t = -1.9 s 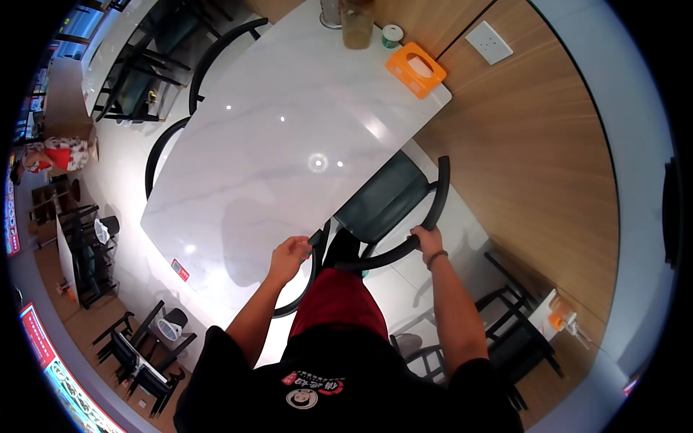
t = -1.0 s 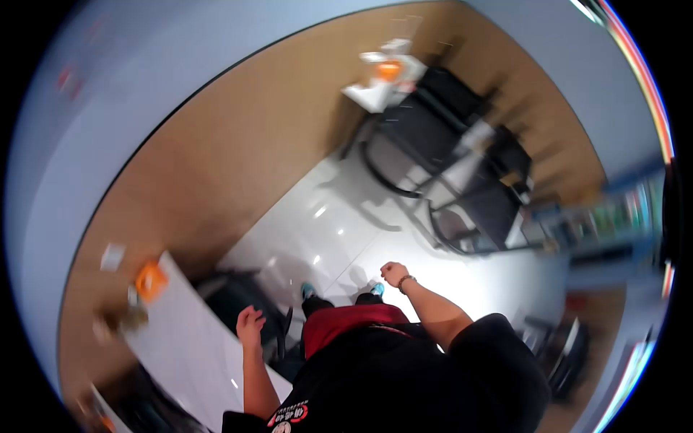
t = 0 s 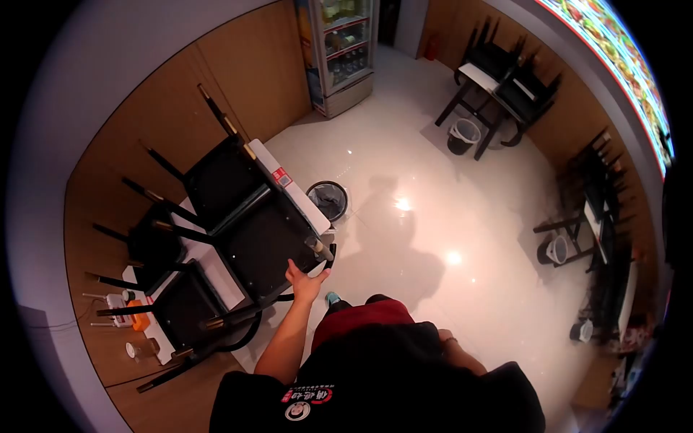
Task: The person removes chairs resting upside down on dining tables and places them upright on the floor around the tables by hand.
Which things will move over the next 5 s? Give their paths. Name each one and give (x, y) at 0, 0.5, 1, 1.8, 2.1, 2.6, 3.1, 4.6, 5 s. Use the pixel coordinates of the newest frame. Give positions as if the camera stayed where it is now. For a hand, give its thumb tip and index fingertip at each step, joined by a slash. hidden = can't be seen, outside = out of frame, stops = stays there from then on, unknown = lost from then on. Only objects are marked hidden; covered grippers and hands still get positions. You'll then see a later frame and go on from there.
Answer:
black chair with dark green seat: (265, 247) (267, 240) (281, 221) (384, 313) (383, 333) (321, 301) (288, 293) (276, 286) (281, 290)
left hand: (327, 271)/(289, 261) (335, 235)/(329, 233) (279, 230)/(302, 227) (413, 404)/(413, 391) (428, 389)/(418, 377) (491, 303)/(487, 297) (446, 333)/(444, 330) (369, 406)/(369, 403) (365, 418)/(366, 413)
right hand: (429, 338)/(432, 337) (397, 196)/(397, 200) (384, 187)/(383, 192) (439, 222)/(465, 231) (428, 303)/(442, 300) (340, 331)/(344, 326) (288, 328)/(294, 325) (289, 311)/(285, 299) (202, 357)/(197, 345)

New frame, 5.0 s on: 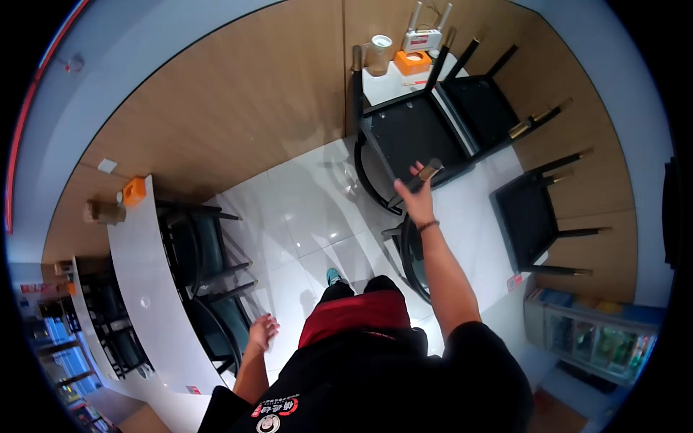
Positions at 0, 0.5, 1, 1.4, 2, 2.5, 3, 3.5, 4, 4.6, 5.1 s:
black chair with dark green seat: (415, 139) (394, 153) (327, 254) (305, 278) (303, 279) (326, 267) (359, 211) (379, 155) (383, 165) stops
left hand: (266, 318)/(269, 316) (286, 347)/(289, 344) (271, 333)/(251, 334) (249, 356)/(220, 364) (244, 375)/(245, 361) (295, 281)/(294, 259) (321, 192)/(319, 187) (351, 142)/(349, 141) (348, 157)/(343, 164) (387, 271)/(382, 268) (466, 323)/(463, 321)
right hand: (404, 183)/(417, 176) (372, 135)/(380, 152) (326, 133)/(338, 176) (274, 167)/(285, 186) (294, 230)/(295, 235) (388, 247)/(385, 250) (454, 309)/(450, 310) (454, 318)/(449, 319) (343, 381)/(344, 381) (408, 401)/(403, 400) (457, 415)/(453, 414)

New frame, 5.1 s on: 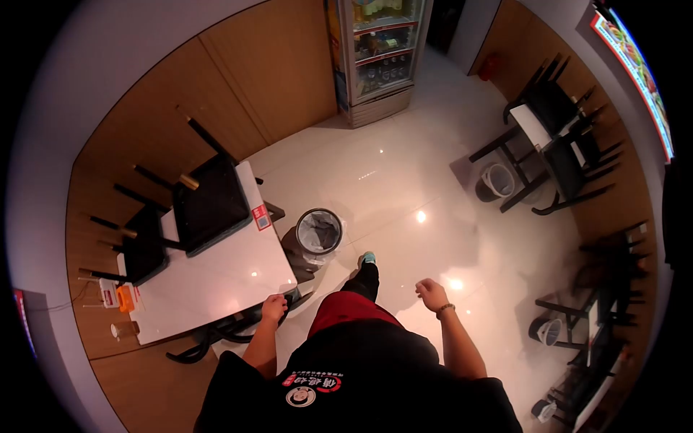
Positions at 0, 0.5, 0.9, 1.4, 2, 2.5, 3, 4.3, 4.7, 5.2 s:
black chair with dark green seat: (211, 204) (211, 204) (211, 204) (211, 204) (199, 193) (202, 143) (203, 106) (195, 108) (187, 130) (189, 165)
left hand: (283, 297)/(284, 297) (354, 167)/(353, 167) (315, 143)/(311, 146) (252, 130)/(239, 140) (179, 123)/(186, 125) (161, 89)/(172, 89) (164, 64)/(174, 65) (163, 117)/(168, 115) (145, 151)/(149, 155) (218, 183)/(226, 188)
right hand: (419, 286)/(420, 288) (451, 278)/(451, 283) (447, 163)/(446, 166) (357, 60)/(359, 63) (290, 64)/(293, 65) (250, 73)/(250, 74) (259, 63)/(248, 55) (216, 55)/(210, 51) (181, 102)/(180, 101) (179, 153)/(180, 153)

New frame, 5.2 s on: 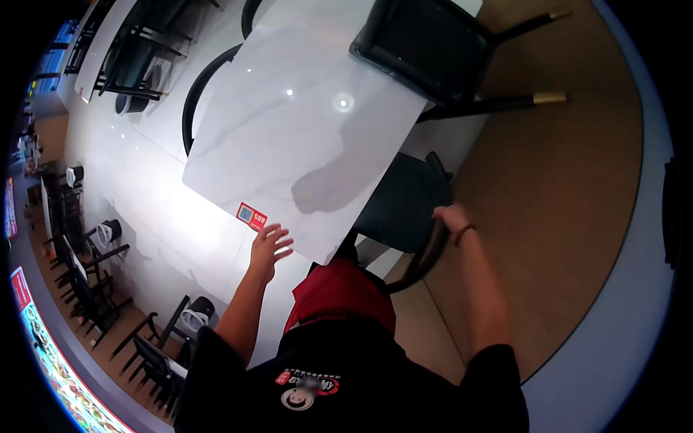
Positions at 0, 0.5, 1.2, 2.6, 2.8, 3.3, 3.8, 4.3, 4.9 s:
black chair with dark green seat: (403, 204) (389, 182) (408, 173) stops
black chair with dark green seat: (426, 45) (426, 45) (426, 45) (546, 102) (569, 129) (585, 172) (596, 186) (530, 109) (494, 57)
left hand: (279, 232)/(278, 226) (266, 258)/(267, 254) (422, 242)/(414, 232) (631, 128)/(622, 136) (641, 142)/(634, 151) (637, 132)/(632, 134) (608, 131)/(602, 131) (495, 77)/(494, 83) (416, 151)/(416, 151)
right hand: (433, 213)/(434, 212) (417, 186)/(417, 184) (468, 240)/(461, 237) (513, 260)/(520, 257) (530, 264)/(546, 258) (553, 289)/(570, 282) (599, 290)/(609, 283) (561, 130)/(560, 141) (515, 78)/(515, 81)

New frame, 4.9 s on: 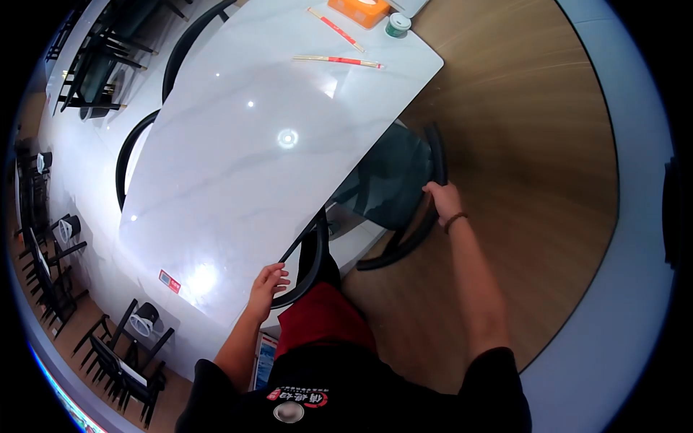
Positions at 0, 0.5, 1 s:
black chair with dark green seat: (390, 179) (386, 174) (389, 213)
left hand: (281, 273)/(286, 267) (282, 284)/(283, 277) (293, 316)/(295, 307)
right hand: (427, 186)/(429, 187) (418, 185)/(423, 184) (387, 298)/(383, 293)

